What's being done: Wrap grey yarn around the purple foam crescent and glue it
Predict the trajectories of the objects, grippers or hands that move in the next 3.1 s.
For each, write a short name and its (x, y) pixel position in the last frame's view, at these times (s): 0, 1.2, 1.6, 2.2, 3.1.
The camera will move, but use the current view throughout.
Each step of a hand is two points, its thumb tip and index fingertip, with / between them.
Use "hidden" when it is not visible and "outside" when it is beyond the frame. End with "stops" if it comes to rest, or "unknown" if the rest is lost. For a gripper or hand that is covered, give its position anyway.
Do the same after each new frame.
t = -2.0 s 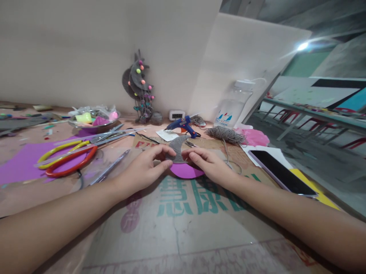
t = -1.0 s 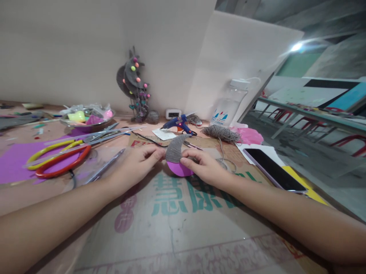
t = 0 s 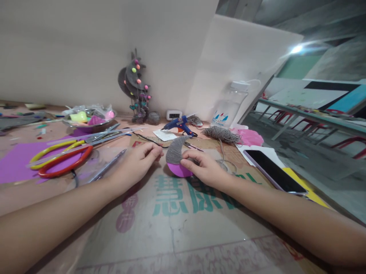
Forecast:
purple foam crescent partly wrapped in grey yarn: (176, 159) (176, 159) (175, 159) (177, 153) (165, 163)
left hand: (162, 149)/(162, 158) (168, 152)/(166, 167) (169, 159)/(167, 166) (170, 158)/(171, 155) (169, 152)/(172, 142)
right hand: (181, 161)/(181, 165) (181, 160)/(181, 164) (181, 158)/(179, 163) (183, 158)/(182, 158) (177, 163)/(172, 157)

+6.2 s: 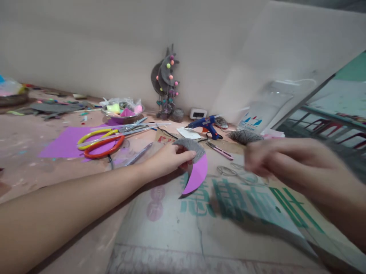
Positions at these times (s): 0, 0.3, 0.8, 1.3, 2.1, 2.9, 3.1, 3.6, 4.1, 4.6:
purple foam crescent partly wrapped in grey yarn: (197, 161) (200, 160) (199, 160) (200, 167) (200, 169) stops
small thread snips: (220, 151) (218, 147) (227, 129) (208, 168) (207, 171) stops
left hand: (196, 154)/(191, 165) (198, 151)/(192, 165) (199, 151)/(191, 165) (199, 157)/(190, 169) (200, 158)/(191, 170) stops
right hand: (239, 153)/(232, 163) (217, 150)/(213, 141) (230, 135)/(224, 130) (209, 173)/(206, 165) (209, 174)/(208, 168) (206, 178)/(208, 172) (208, 178)/(209, 170) (206, 178)/(208, 171) (205, 179)/(207, 173) (209, 175)/(210, 168)

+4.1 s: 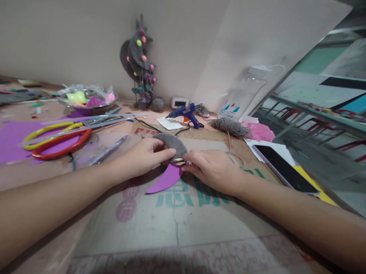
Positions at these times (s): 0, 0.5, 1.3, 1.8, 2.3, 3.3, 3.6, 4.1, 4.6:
small thread snips: (182, 161) (183, 160) (182, 161) (182, 160) (183, 160) (213, 138) (206, 146) (202, 148) (205, 147)
right hand: (182, 168)/(185, 161) (185, 164)/(187, 156) (187, 167)/(183, 153) (184, 167)/(184, 157) (184, 167)/(187, 160) (196, 142)/(195, 141) (189, 153)/(186, 154) (189, 153)/(189, 156) (191, 148)/(190, 154)

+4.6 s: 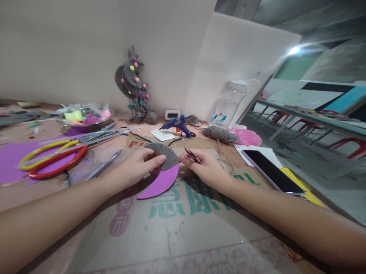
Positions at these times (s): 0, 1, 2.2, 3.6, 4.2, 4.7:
purple foam crescent partly wrapped in grey yarn: (168, 167) (169, 169) (169, 171) (165, 177) stops
small thread snips: (193, 156) (191, 157) (193, 156) (186, 163) (184, 163) (183, 163)
left hand: (168, 157)/(160, 170) (169, 160)/(165, 169) (167, 163)/(160, 171) (171, 165)/(159, 179) (163, 162)/(151, 175) (164, 163)/(152, 177)
right hand: (180, 158)/(180, 164) (179, 160)/(180, 166) (177, 165)/(182, 168) (175, 168)/(175, 170) (186, 165)/(181, 158) (185, 165)/(179, 159)

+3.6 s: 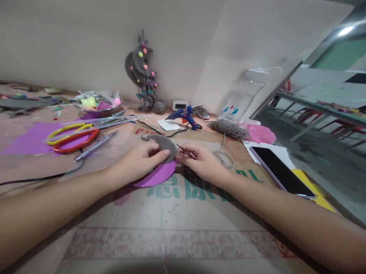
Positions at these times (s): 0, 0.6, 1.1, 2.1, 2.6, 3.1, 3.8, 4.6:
small thread snips: (187, 152) (185, 152) (184, 151) (182, 153) stops
left hand: (171, 152)/(159, 163) (165, 148)/(152, 159) (165, 150)/(153, 161) (165, 150)/(153, 161) (166, 150)/(153, 161) stops
right hand: (176, 156)/(176, 158) (186, 153)/(183, 147) (185, 153)/(181, 148) (185, 154)/(180, 150) (185, 154)/(181, 150) (185, 155)/(180, 150) stops

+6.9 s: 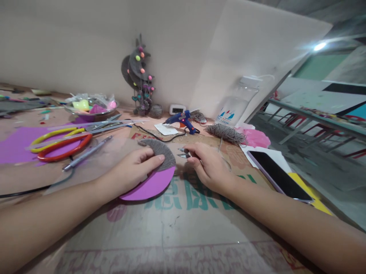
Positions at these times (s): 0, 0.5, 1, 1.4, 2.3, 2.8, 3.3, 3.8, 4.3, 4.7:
purple foam crescent partly wrapped in grey yarn: (163, 170) (163, 171) (163, 171) (162, 170) (162, 171) (163, 173) (163, 173) (156, 158) (157, 160) (160, 165)
small thread snips: (185, 154) (184, 153) (191, 181) (183, 164) (180, 163) (179, 164) (180, 163) (179, 159) (180, 158) (182, 156)
left hand: (167, 156)/(153, 168) (168, 157)/(154, 169) (167, 158)/(154, 169) (165, 157)/(151, 167) (167, 159)/(158, 170) (167, 161)/(156, 173) (167, 160)/(156, 172) (159, 145)/(147, 157) (161, 146)/(148, 160) (164, 150)/(152, 162)
right hand: (187, 158)/(182, 151) (187, 157)/(181, 151) (190, 169)/(178, 168) (182, 168)/(180, 159) (182, 166)/(179, 160) (179, 168)/(177, 160) (181, 167)/(178, 160) (180, 163)/(178, 155) (181, 163)/(179, 154) (184, 161)/(179, 150)

